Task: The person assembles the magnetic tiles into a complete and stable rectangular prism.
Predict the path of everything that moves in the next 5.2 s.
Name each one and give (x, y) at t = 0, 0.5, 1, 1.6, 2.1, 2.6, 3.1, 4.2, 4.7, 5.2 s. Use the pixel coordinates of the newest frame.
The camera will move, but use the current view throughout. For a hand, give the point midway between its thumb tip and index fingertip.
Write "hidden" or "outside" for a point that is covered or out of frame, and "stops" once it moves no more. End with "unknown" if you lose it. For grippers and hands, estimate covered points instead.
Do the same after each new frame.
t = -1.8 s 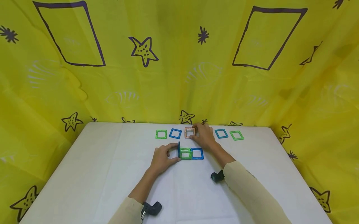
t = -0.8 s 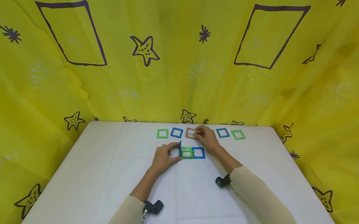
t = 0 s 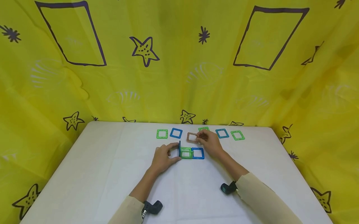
brown square magnetic tile: (192, 138) (198, 142) (199, 145) (201, 151) (201, 154) stops
right hand: (199, 138) (205, 141) (207, 145) (209, 151) (208, 153) (206, 154) (206, 154) (201, 158) stops

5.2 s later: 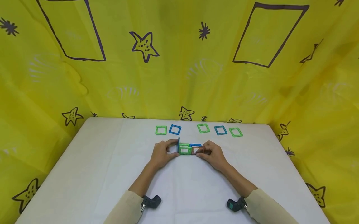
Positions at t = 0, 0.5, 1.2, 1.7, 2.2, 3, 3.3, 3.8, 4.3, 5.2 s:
brown square magnetic tile: (197, 151) (196, 152) (188, 162) (182, 164) (179, 164) stops
blue and green magnetic tile assembly: (188, 149) (188, 149) (186, 154) (185, 157) stops
right hand: (200, 154) (199, 157) (190, 169) (186, 171) (182, 171) (180, 170) (181, 169) (192, 153) (201, 139) (208, 128)

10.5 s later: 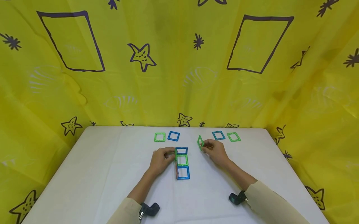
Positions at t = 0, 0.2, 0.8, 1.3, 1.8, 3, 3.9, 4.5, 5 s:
green square magnetic tile: (200, 142) (200, 143) (200, 147) (197, 151) (195, 154) (188, 157) stops
right hand: (204, 147) (204, 148) (202, 153) (200, 157) (198, 161) (191, 162) stops

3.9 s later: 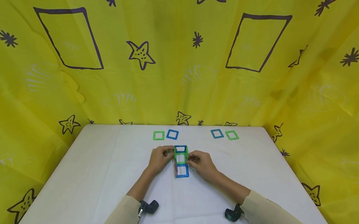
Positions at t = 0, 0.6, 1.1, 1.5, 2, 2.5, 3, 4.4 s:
right hand: (189, 160) (189, 160) (190, 161) (194, 160) (199, 155) (207, 149) (215, 144) (233, 135)

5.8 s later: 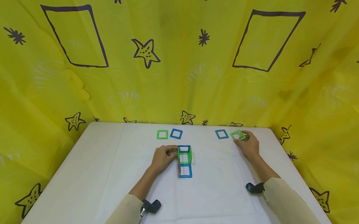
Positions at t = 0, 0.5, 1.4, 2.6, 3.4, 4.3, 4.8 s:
green square magnetic tile: (238, 136) (239, 136) (236, 140) (221, 149) (211, 157) (203, 163) (198, 168)
right hand: (243, 136) (245, 138) (240, 142) (224, 155) (215, 164) (206, 171) (201, 175)

